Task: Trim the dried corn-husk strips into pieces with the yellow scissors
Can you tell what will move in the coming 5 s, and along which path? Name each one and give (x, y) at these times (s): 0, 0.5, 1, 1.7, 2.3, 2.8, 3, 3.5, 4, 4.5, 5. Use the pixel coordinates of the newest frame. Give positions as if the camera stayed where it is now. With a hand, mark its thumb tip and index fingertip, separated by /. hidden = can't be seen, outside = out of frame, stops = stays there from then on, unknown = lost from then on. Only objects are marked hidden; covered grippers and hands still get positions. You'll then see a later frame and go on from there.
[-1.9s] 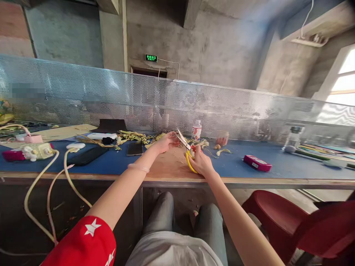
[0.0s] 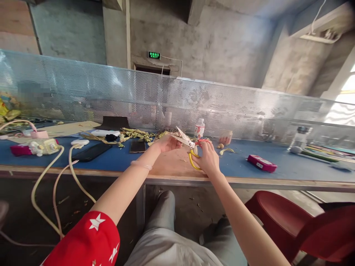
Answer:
scissors with yellow and red handles: (192, 146) (193, 146) (193, 146) (192, 145) (192, 145) (192, 145) (193, 146) (193, 146) (193, 146) (200, 142) (192, 147)

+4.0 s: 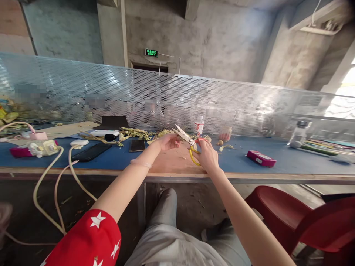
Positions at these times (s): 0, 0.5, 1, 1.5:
scissors with yellow and red handles: (192, 143) (199, 139) (191, 144) (200, 139)
left hand: (180, 137)/(181, 138) (180, 135)/(180, 135) (178, 136)/(180, 136) (178, 125)/(180, 118)

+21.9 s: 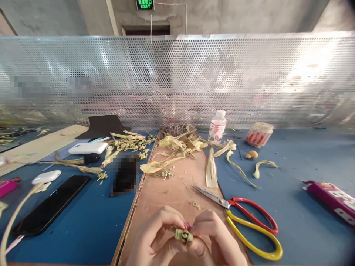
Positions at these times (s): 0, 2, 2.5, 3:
small rolled corn-husk bundle: (183, 236) (180, 258) (180, 255) (177, 223)
left hand: (188, 239)/(187, 234) (173, 255)/(172, 246) (177, 250)/(177, 247) (180, 228)/(177, 222)

